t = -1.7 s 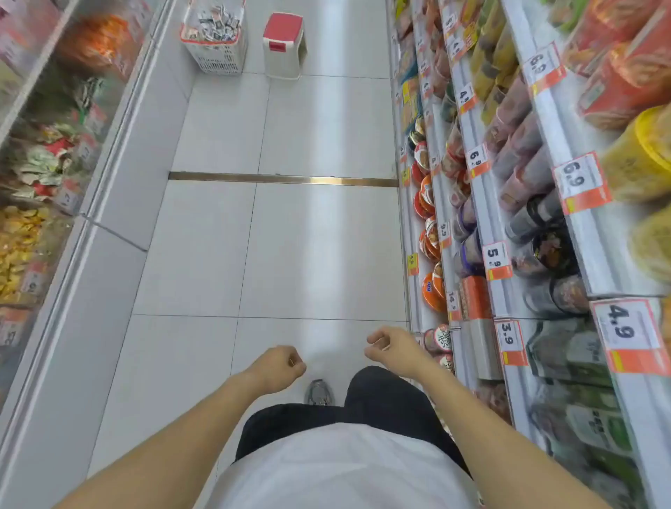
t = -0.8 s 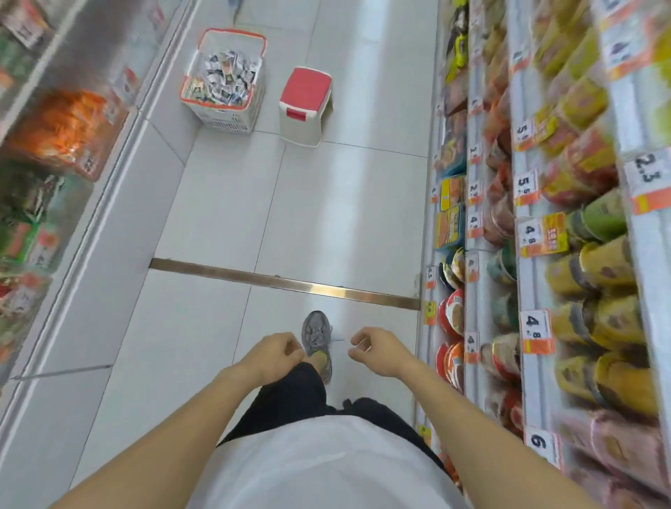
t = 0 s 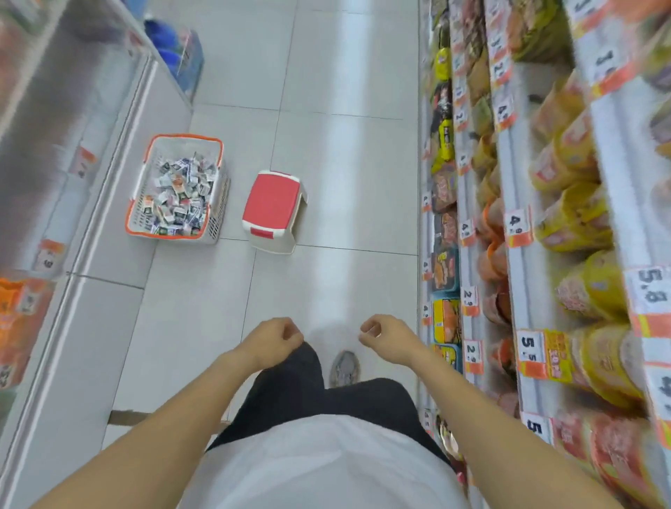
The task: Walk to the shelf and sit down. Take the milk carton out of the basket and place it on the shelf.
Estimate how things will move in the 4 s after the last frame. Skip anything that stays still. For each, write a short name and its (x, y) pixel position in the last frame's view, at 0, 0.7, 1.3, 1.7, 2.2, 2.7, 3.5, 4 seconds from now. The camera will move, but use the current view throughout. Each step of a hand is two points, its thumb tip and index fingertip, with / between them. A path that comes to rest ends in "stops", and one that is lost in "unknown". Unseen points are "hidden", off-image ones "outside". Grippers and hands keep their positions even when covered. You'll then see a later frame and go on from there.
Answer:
orange juice carton: hidden hidden hidden hidden hidden (173, 178) (143, 162) (119, 138)
purple grape juice carton: hidden hidden hidden hidden hidden (189, 174) (155, 148) (113, 128)
left hand: (300, 337)/(297, 340) (306, 98)/(305, 106) (251, 44)/(252, 46) (201, 60)/(206, 59) (155, 144)/(159, 148) (185, 179)/(166, 180) (138, 163)/(146, 167) (122, 130)/(114, 130)
right hand: (361, 335)/(364, 330) (347, 95)/(350, 100) (272, 28)/(275, 35) (203, 44)/(207, 53) (159, 116)/(164, 117) (195, 171)/(187, 170) (157, 147)/(160, 139) (115, 118)/(118, 133)

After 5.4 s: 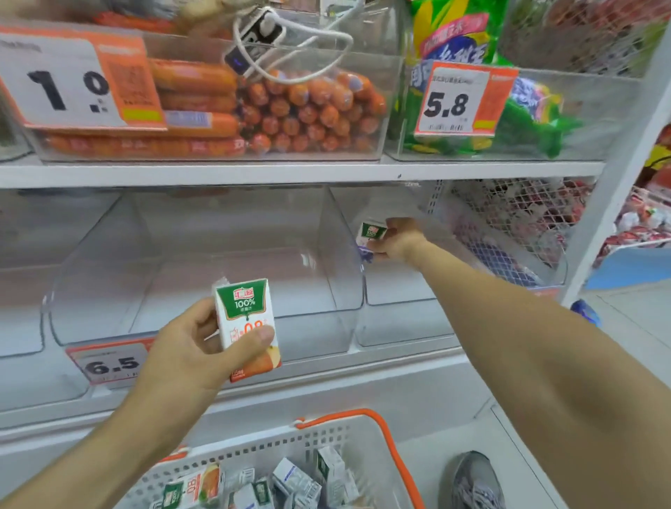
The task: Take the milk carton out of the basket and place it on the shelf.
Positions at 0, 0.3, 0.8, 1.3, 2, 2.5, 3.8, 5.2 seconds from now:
orange juice carton: (247, 329) (256, 333) (262, 333) (192, 336) (161, 248) stops
purple grape juice carton: (369, 239) (351, 228) (344, 235) stops
pink peach juice carton: hidden hidden hidden hidden hidden hidden outside (182, 473)
purple grape juice carton: hidden hidden hidden hidden hidden hidden outside (252, 487)
left hand: (268, 341)/(257, 303) (278, 344)/(266, 311) (285, 347)/(262, 309) (217, 357)/(192, 301) (112, 350)/(51, 299) (120, 354)/(57, 304) outside outside/(231, 486)
right hand: (367, 250)/(373, 237) (347, 242)/(358, 238) (372, 237)/(373, 237) (213, 322)/(219, 293) (165, 246)/(175, 230) (180, 242)/(177, 237) outside/(266, 481) (251, 455)/(262, 428)

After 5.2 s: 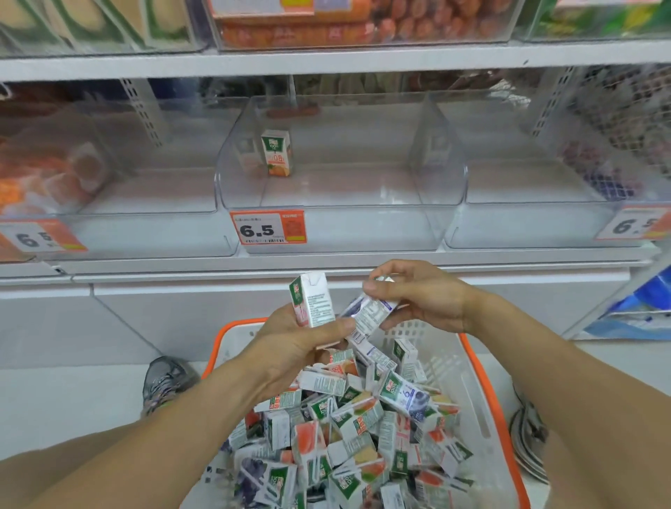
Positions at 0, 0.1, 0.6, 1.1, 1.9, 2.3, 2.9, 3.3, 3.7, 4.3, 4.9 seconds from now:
pink peach juice carton: (312, 301) (322, 298) (380, 241) (401, 233) (362, 221) (288, 210) (108, 157) (114, 160) stops
purple grape juice carton: (369, 310) (379, 306) (494, 223) (480, 157) (449, 156) (435, 155) stops
left hand: (352, 331)/(345, 319) (367, 324)/(354, 315) (425, 258)/(402, 248) (437, 241)/(409, 234) (394, 227)/(366, 224) (318, 234)/(287, 206) (71, 225)/(57, 206) (84, 228)/(65, 212) (89, 226)/(67, 212) (275, 405)/(270, 377) (279, 416)/(262, 379)
right hand: (367, 291)/(367, 286) (376, 282)/(373, 285) (522, 229)/(496, 211) (479, 159)/(490, 145) (490, 133)/(489, 126) (293, 211)/(300, 183) (111, 154)/(110, 131) (113, 154)/(110, 135) (102, 141)/(87, 125) (328, 384)/(320, 372) (319, 391)/(312, 369)

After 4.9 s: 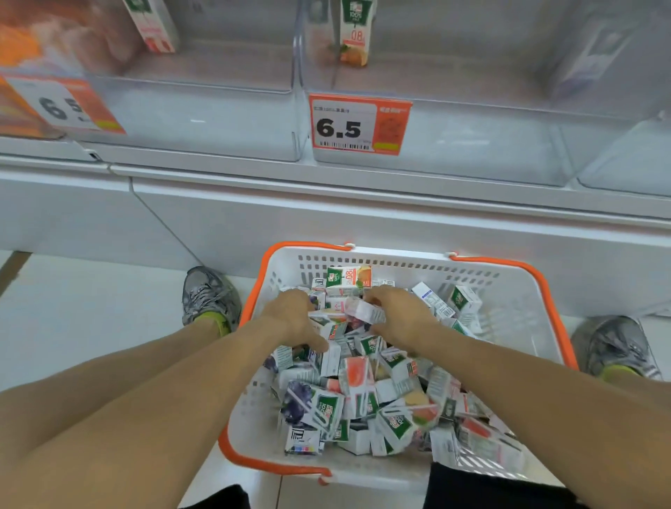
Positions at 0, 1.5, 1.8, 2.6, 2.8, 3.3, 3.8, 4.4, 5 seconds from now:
pink peach juice carton: (363, 311) (381, 201) (343, 222) (138, 33) (138, 25) (142, 34) stops
orange juice carton: (325, 317) (306, 216) (261, 226) (174, 211) (159, 205) (168, 152) outside (351, 40) (352, 48)
left hand: (329, 347)/(310, 307) (363, 202)/(354, 205) (316, 205)/(306, 213) (154, 173)/(163, 187) (138, 168)/(149, 177) (133, 95)/(171, 110) (313, 49)/outside (345, 110)/(297, 29) (396, 233)/(393, 229)
right hand: (371, 328)/(365, 305) (406, 190)/(392, 173) (356, 204)/(365, 180) (118, 29)/outside (134, 10)/outside (155, 82)/(138, 59) (399, 11)/outside (351, 42)/outside (456, 229)/(457, 221)

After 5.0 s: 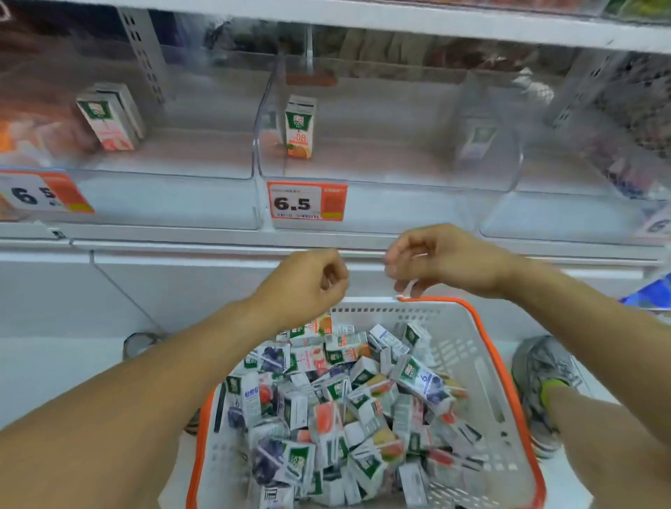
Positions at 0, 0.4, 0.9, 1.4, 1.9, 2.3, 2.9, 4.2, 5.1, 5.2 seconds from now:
purple grape juice carton: hidden (306, 396) (297, 372) (356, 325) (378, 326) (373, 311) (398, 318) (506, 129) (522, 129) (522, 129)
purple grape juice carton: (423, 382) (400, 368) (402, 363) (407, 334) (412, 330) (389, 322) (408, 325) (502, 142) (487, 159) (487, 159)
left hand: (345, 282)/(343, 279) (312, 418)/(312, 386) (303, 380)/(299, 362) (365, 291)/(359, 312) (405, 319)/(388, 313) (406, 330)/(394, 309) (432, 336)/(411, 312) (437, 205)/(433, 188) (428, 216)/(431, 192) (421, 215)/(429, 190)
right hand: (391, 276)/(391, 269) (407, 392)/(389, 355) (399, 368)/(401, 340) (418, 318)/(410, 304) (428, 299)/(417, 297) (414, 296)/(413, 295) (429, 319)/(404, 293) (491, 164)/(480, 124) (578, 137)/(586, 117) (606, 161)/(606, 148)

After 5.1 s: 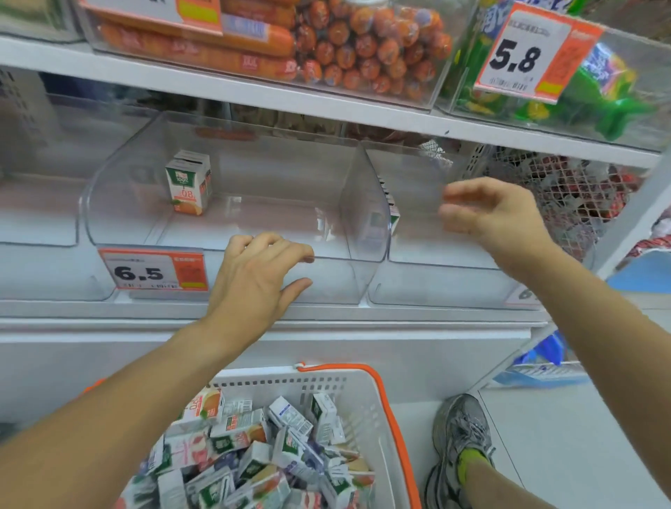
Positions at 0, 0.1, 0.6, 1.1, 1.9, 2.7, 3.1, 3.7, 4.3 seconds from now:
orange juice carton: (203, 405) (203, 405) (227, 414) (199, 406) (238, 417) (196, 370) (197, 378) (185, 402) (184, 317)
orange juice carton: (238, 431) (238, 431) (238, 431) (235, 426) (306, 412) (238, 382) (218, 408) (207, 403) (166, 361)
left hand: (307, 285)/(307, 260) (297, 284)/(303, 258) (216, 422)/(226, 405) (186, 431)/(183, 393) (234, 429)/(225, 398) (221, 332)/(230, 355) (205, 405)/(221, 348) (203, 396)/(198, 356) (138, 380)/(155, 274)
right hand: (440, 212)/(445, 194) (448, 241)/(451, 228) (299, 439)/(301, 424) (245, 433)/(246, 408) (309, 431)/(310, 406) (256, 390)/(248, 370) (222, 426)/(228, 360) (195, 434)/(197, 374) (149, 404)/(177, 289)

